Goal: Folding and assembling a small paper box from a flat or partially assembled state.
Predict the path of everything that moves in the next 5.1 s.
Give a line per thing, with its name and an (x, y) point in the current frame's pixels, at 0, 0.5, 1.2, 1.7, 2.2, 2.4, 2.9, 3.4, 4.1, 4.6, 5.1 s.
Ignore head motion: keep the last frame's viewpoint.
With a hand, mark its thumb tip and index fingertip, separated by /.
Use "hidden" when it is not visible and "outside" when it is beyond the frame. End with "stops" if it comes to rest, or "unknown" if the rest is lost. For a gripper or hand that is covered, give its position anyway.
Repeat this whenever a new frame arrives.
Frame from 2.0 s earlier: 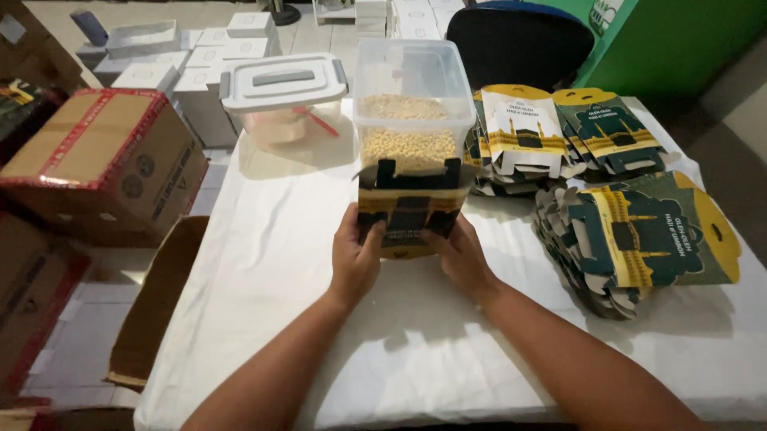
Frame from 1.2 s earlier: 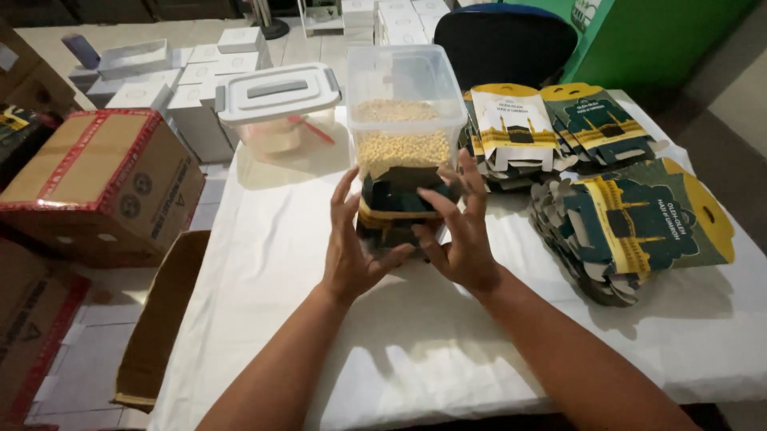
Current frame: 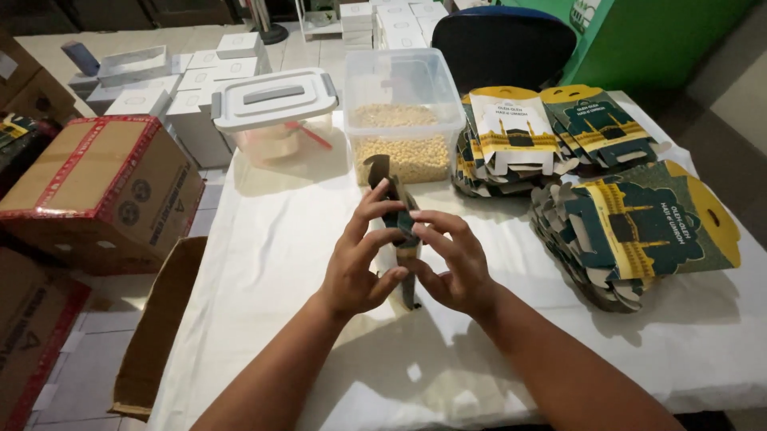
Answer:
green and yellow paper box: (399, 230) (399, 232) (405, 228) (419, 224) (404, 229) (402, 229) (396, 217) (401, 224) (419, 228) stops
left hand: (410, 270)/(409, 235) (405, 264)/(403, 238) (368, 245)/(359, 199) (427, 276)/(415, 230) (406, 264)/(385, 242) (406, 265)/(382, 240) (402, 250)/(377, 224) (376, 240)/(373, 223) (413, 251)/(403, 226) stops
right hand: (403, 264)/(413, 223) (403, 255)/(410, 237) (420, 241)/(431, 220) (439, 241)/(425, 240) (416, 258)/(432, 240) (408, 256)/(409, 236) (404, 275)/(390, 239) (426, 224)/(432, 223) (409, 234)/(416, 227) (405, 237)/(412, 212) (413, 235)/(421, 204)

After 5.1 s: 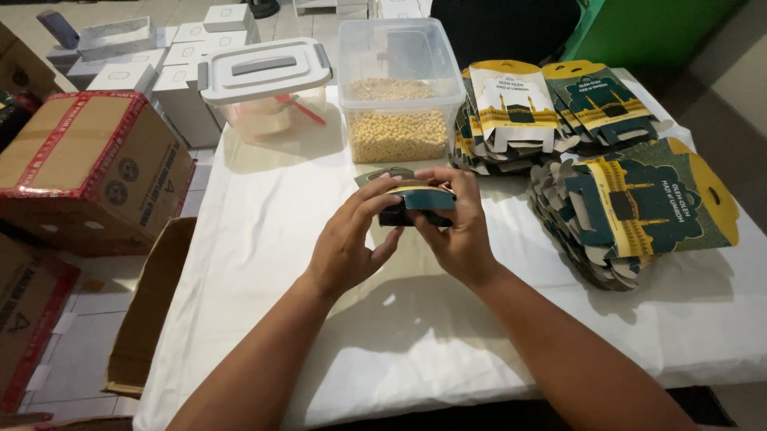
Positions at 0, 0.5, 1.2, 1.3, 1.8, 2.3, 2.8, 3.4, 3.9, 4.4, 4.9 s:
green and yellow paper box: (413, 200) (413, 201) (394, 209) (394, 207) (394, 206) (386, 209) (394, 200) (393, 207) (405, 210) (400, 206) (397, 195)
left hand: (404, 227)/(402, 198) (394, 220)/(403, 202) (397, 223)/(399, 212) (396, 225)/(398, 212) (405, 229)/(404, 214) (400, 224)/(391, 219) (376, 211)/(362, 183) (415, 257)/(387, 194) (412, 260)/(398, 227) (407, 246)/(383, 215) (399, 237)/(355, 162)
right hand: (410, 213)/(419, 180) (411, 216)/(421, 217) (409, 216)/(406, 198) (407, 215)/(407, 201) (408, 215)/(417, 214) (402, 230)/(403, 200) (417, 208)/(426, 179) (420, 277)/(408, 215) (414, 231)/(441, 165) (409, 216)/(423, 165) (405, 219)/(432, 166)

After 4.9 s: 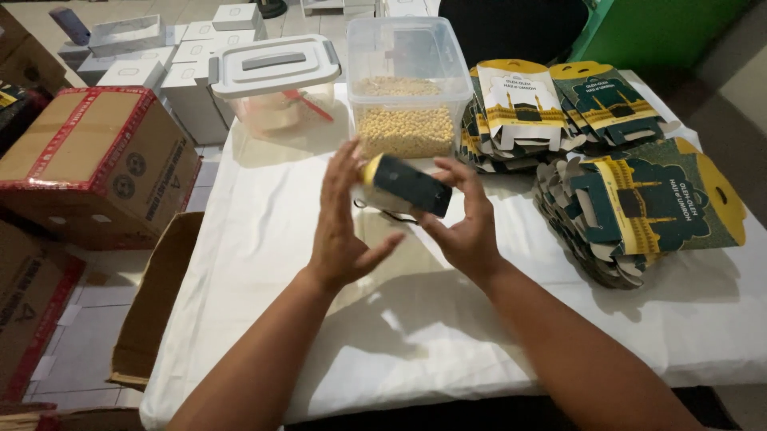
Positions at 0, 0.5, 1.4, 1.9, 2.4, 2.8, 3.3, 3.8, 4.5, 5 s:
green and yellow paper box: (405, 189) (403, 210) (412, 161) (414, 192) (389, 202) (389, 200) (398, 211) (390, 209) (389, 216) (392, 216)
left hand: (407, 230)/(364, 155) (409, 244)/(390, 195) (373, 185)/(336, 159) (389, 213)/(348, 148) (409, 240)/(358, 149) (388, 218)/(354, 148) (398, 234)/(370, 151) (366, 198)/(370, 155) (368, 202)/(360, 208) (346, 194)/(366, 207)
right hand: (412, 213)/(440, 161) (401, 235)/(418, 192) (433, 185)/(460, 152) (427, 196)/(457, 157) (436, 208)/(418, 167) (441, 195)/(432, 185) (451, 205)/(429, 207) (414, 213)/(427, 188) (403, 223)/(428, 205) (396, 224)/(391, 193)

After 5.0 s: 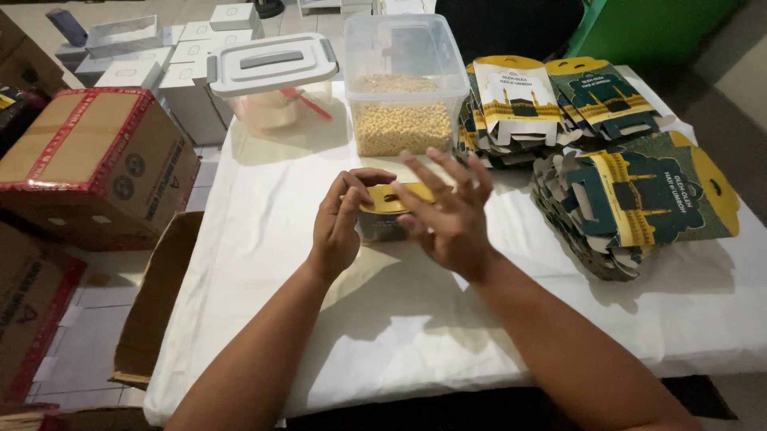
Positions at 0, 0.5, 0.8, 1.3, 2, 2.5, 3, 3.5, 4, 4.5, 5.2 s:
green and yellow paper box: (393, 211) (401, 211) (280, 197) (123, 277) hidden hidden hidden hidden hidden hidden hidden
green and yellow paper box: (653, 195) (653, 195) (653, 195) (653, 195) (653, 195) (657, 189) (445, 93) (399, 172) (388, 175) (399, 189) (385, 190)
left hand: (347, 189)/(367, 203) (386, 259)/(374, 203) (272, 238)/(225, 193) (91, 293)/(79, 298) (390, 178)/(377, 162) (396, 197)/(391, 179) (403, 257)/(410, 162) (385, 195)/(369, 169) (403, 223)/(357, 151) (398, 224)/(367, 190) (366, 179)/(370, 154)
right hand: (397, 219)/(391, 188) (429, 200)/(427, 175) (382, 267)/(375, 235) (384, 264)/(373, 239) (525, 210)/(517, 185) (706, 237)/(681, 209) (483, 177)/(472, 183) (401, 187)/(412, 176) (414, 194)/(434, 138) (407, 206)/(409, 179) (428, 204)/(432, 166)

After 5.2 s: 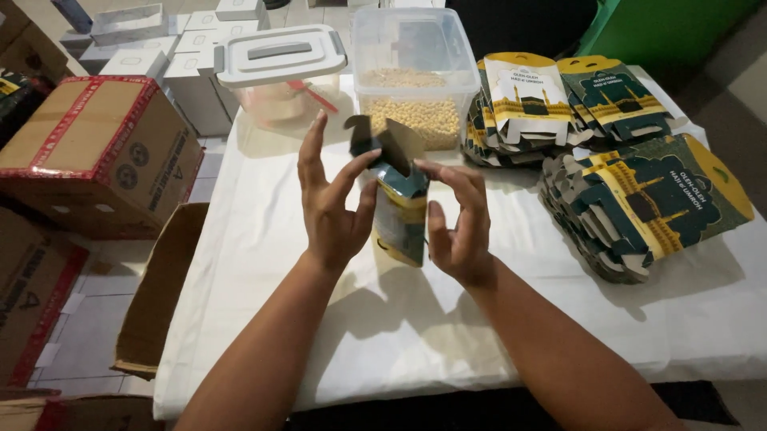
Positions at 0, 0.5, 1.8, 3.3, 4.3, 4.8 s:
green and yellow paper box: (394, 192) (409, 186) (422, 170) (402, 177) (419, 187) (416, 186)
left hand: (373, 178)/(377, 152) (405, 215)/(401, 186) (413, 207)/(397, 173) (393, 194)/(369, 157) (407, 210)/(404, 175) (413, 208)/(397, 189)
right hand: (435, 205)/(441, 167) (404, 214)/(410, 195) (439, 176)/(434, 157) (420, 270)/(413, 190) (411, 191)/(420, 192) (414, 189)/(424, 195)

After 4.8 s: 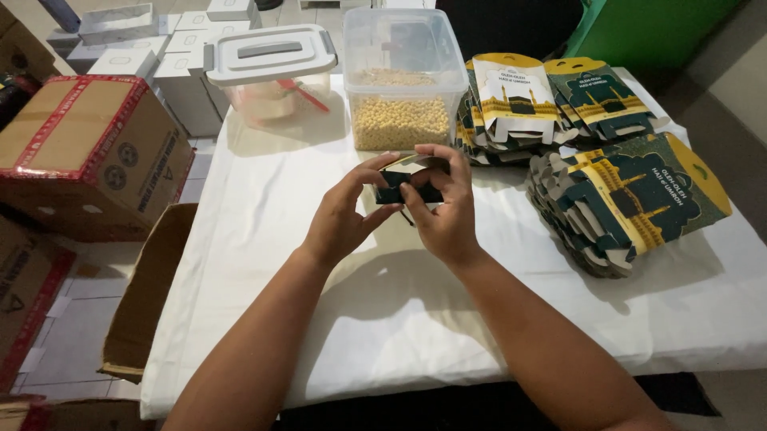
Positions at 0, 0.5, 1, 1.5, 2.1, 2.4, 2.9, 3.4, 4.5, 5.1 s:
green and yellow paper box: (405, 182) (400, 183) (388, 183) (379, 177) (386, 165) (379, 181) (403, 197) (399, 185) (397, 189) (393, 180)
left hand: (403, 205)/(387, 187) (394, 201)/(397, 171) (385, 199)/(395, 182) (385, 196)/(382, 188) (367, 178)/(350, 159) (363, 188)/(325, 157) (415, 241)/(400, 196) (406, 223)/(381, 189) (390, 210)/(376, 173) (387, 193)/(370, 151)
right hand: (404, 187)/(414, 193) (404, 183)/(405, 171) (399, 187)/(395, 173) (390, 192)/(393, 162) (408, 183)/(418, 153) (385, 209)/(406, 178) (440, 216)/(415, 170) (409, 191)/(418, 147) (407, 215)/(422, 147) (395, 200)/(440, 155)

